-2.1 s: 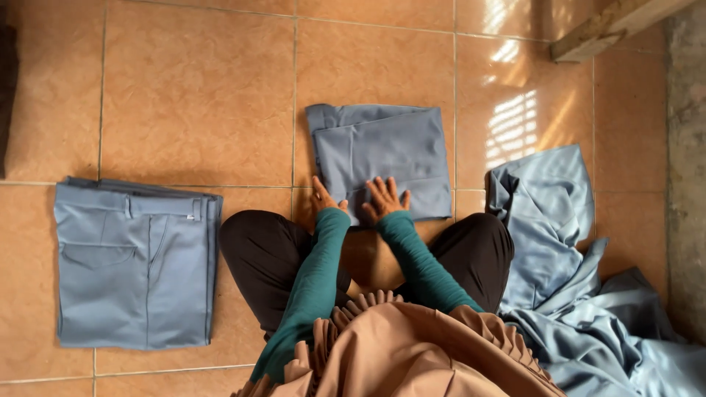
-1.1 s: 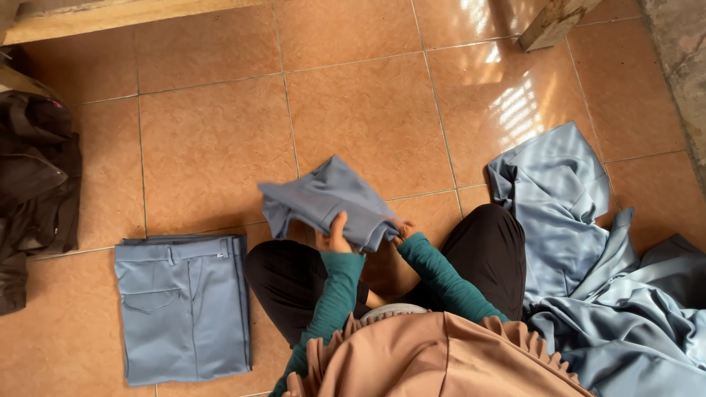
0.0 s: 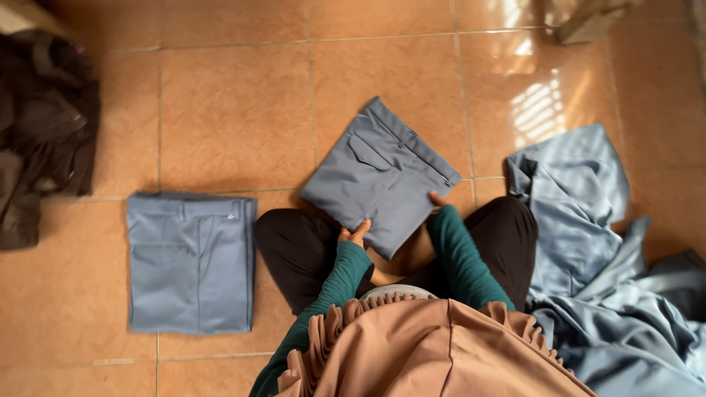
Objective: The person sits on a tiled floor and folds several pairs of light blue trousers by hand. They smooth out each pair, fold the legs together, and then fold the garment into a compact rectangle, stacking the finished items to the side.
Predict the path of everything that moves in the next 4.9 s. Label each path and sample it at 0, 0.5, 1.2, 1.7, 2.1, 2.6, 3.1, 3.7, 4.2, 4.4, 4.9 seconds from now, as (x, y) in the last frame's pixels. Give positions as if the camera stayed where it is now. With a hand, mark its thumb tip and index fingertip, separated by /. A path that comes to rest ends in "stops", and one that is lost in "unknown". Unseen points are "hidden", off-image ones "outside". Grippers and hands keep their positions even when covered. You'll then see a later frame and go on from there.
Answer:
light blue trousers: (381, 176) (324, 174) (180, 278) (155, 289) (165, 279) (237, 217) stops
light blue trousers: hidden hidden hidden hidden hidden hidden hidden outside outside outside (696, 373)
left hand: (375, 216)/(358, 212) (288, 200)/(276, 194) (226, 321)/(213, 329) (221, 286)/(189, 288) (239, 260)/(209, 254) (259, 220)/(233, 210) (309, 187)/(291, 171) (476, 192)/(475, 169) (572, 334)/(588, 316) (555, 350)/(578, 336) (658, 215)/(677, 182)
right hand: (421, 195)/(420, 201) (382, 104)/(396, 102) (235, 222)/(246, 199) (234, 234)/(218, 213) (243, 257)/(222, 242) (263, 217)/(252, 194) (322, 184)/(322, 161) (477, 189)/(496, 171) (649, 364)/(673, 361) outside (608, 343)/(647, 338)

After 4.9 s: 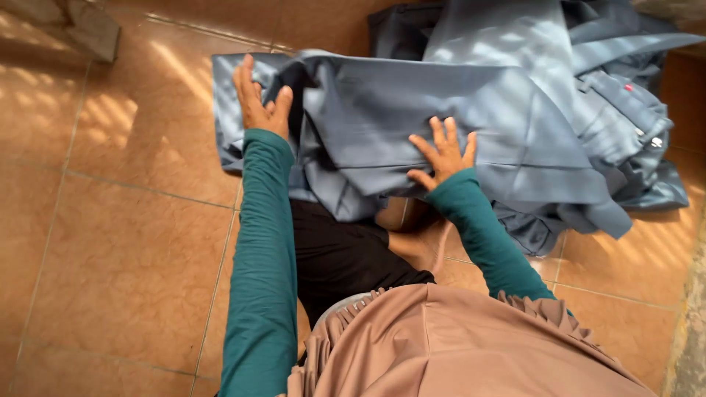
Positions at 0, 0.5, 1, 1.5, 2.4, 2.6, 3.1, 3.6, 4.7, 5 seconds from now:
light blue trousers: (441, 132) (432, 112) (423, 125) (426, 115) (364, 168) (365, 174) (278, 210) (195, 296) (134, 359) (149, 363)
left hand: (287, 94)/(253, 67) (297, 187)/(282, 172) (283, 191)/(267, 181) (261, 183)/(266, 178) (187, 274)/(190, 259) (221, 259)/(230, 260) (105, 265)/(72, 303) outside outside outside
right hand: (411, 172)/(414, 137) (429, 106)/(425, 75) (318, 173)/(313, 168) (287, 39)/(301, 39) (226, 245)/(225, 240) (267, 256)/(239, 249) (273, 251)/(241, 229) (259, 291)/(220, 290) (240, 302)/(200, 300) (258, 289)/(229, 288)

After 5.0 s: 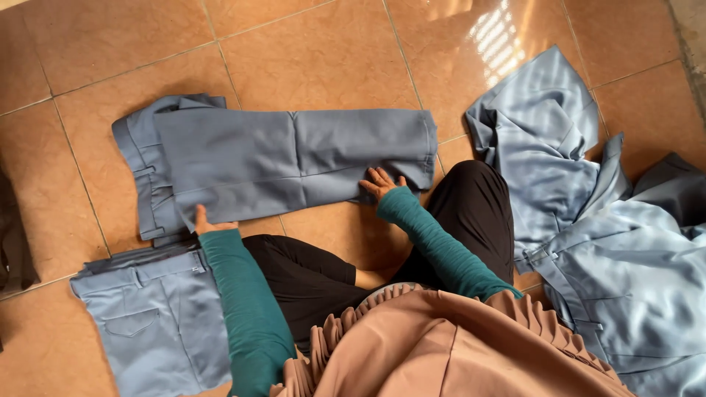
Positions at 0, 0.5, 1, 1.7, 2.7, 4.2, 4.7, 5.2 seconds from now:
light blue trousers: (287, 160) (281, 158) (289, 143) (289, 155) (305, 143) (331, 134) (348, 137) (399, 127)
left hand: (198, 203)/(212, 200) (229, 195)/(228, 215) (140, 150)/(153, 144) (226, 166)/(213, 178) (249, 178)/(244, 200) (340, 94)/(335, 91) (354, 89)/(344, 80) (423, 171)/(419, 152)
right hand: (381, 206)/(364, 180) (412, 169)/(429, 144) (421, 140)/(427, 124) (429, 178)/(440, 168) (461, 133)/(475, 121) (471, 131)/(481, 118) (507, 132)/(513, 122) (597, 61)/(605, 43)

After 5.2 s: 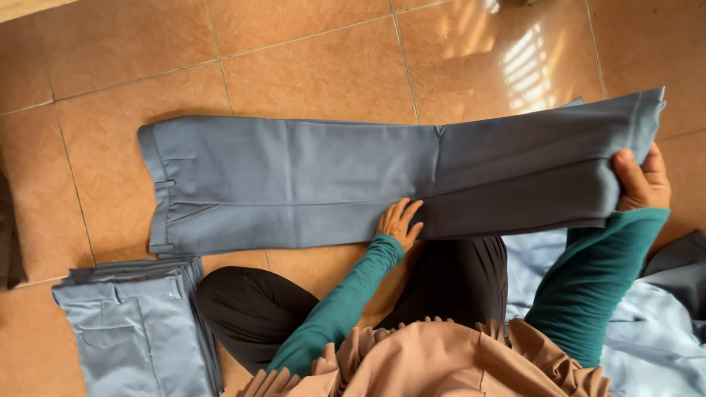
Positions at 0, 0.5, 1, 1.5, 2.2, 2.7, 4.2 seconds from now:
light blue trousers: (397, 179) (311, 176) (301, 170) (347, 168) (329, 175) (294, 219) (335, 185)
left hand: (420, 222)/(418, 201) (302, 189)/(305, 190) (324, 225)/(314, 201) (361, 207)/(359, 196) (302, 222)/(282, 219) (271, 260)/(268, 250) (327, 240)/(314, 239)
right hand: (617, 153)/(630, 132) (353, 198)/(357, 171) (433, 184)/(445, 172) (418, 160)/(431, 124) (358, 255)/(349, 214) (374, 255)/(352, 223) (399, 168)/(412, 174)

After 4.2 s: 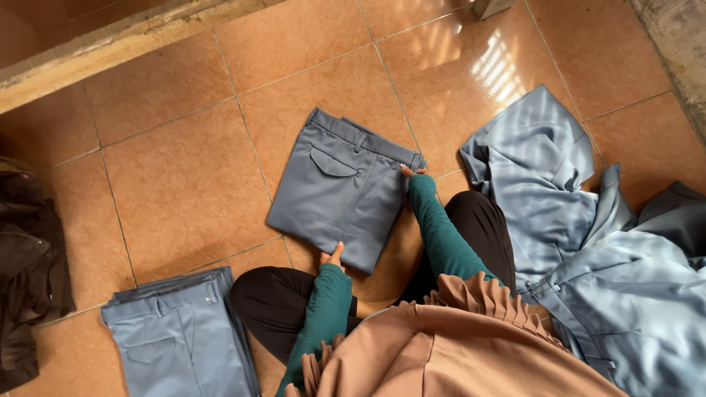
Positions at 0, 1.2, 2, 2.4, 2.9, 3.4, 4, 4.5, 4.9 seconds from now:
light blue trousers: (344, 190) (353, 185) (281, 206) (154, 336) (198, 317) (191, 331) (178, 348) stops
left hand: (343, 241)/(330, 244) (342, 228)/(327, 237) (229, 258)/(227, 251) outside (209, 383)/(197, 396) (211, 393)/outside (216, 310)/(190, 304) (217, 297)/(190, 292) (234, 266)/(213, 256)
right hand: (400, 167)/(413, 173) (410, 183)/(421, 181) (319, 135)/(326, 126) (187, 251)/(201, 221) (233, 256)/(246, 221) (226, 267)/(233, 232) (217, 303)/(190, 296) (217, 291)/(193, 281) (241, 258)/(227, 239)

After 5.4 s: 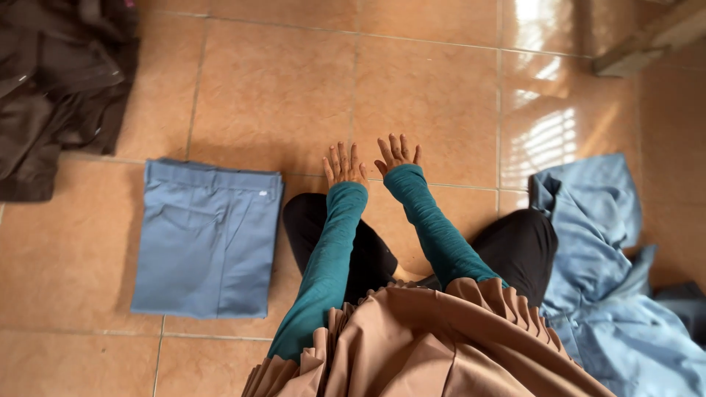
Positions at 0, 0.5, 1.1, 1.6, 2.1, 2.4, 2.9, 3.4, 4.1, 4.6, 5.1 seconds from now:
light blue trousers: (629, 353) (629, 353) (629, 353) (623, 375) (642, 334) (657, 318) (649, 323) (695, 323) (638, 306) (625, 309) (553, 213)
left hand: (361, 165)/(353, 146) (469, 159)/(469, 137) (643, 347)/(671, 343) (551, 311)/(570, 280) (639, 213)/(627, 210) (553, 200)/(554, 188) (540, 239)/(556, 207) (567, 184)/(562, 184) (529, 178)/(495, 159) (515, 175)/(488, 171) (427, 87)/(402, 94)
right hand: (375, 161)/(379, 140) (483, 164)/(499, 146) (647, 365)/(682, 376) outside outside/(684, 393) (642, 303)/(661, 292) (558, 244)/(576, 219) outside (554, 208)/(557, 196) (563, 283)/(571, 287) (502, 187)/(503, 188)

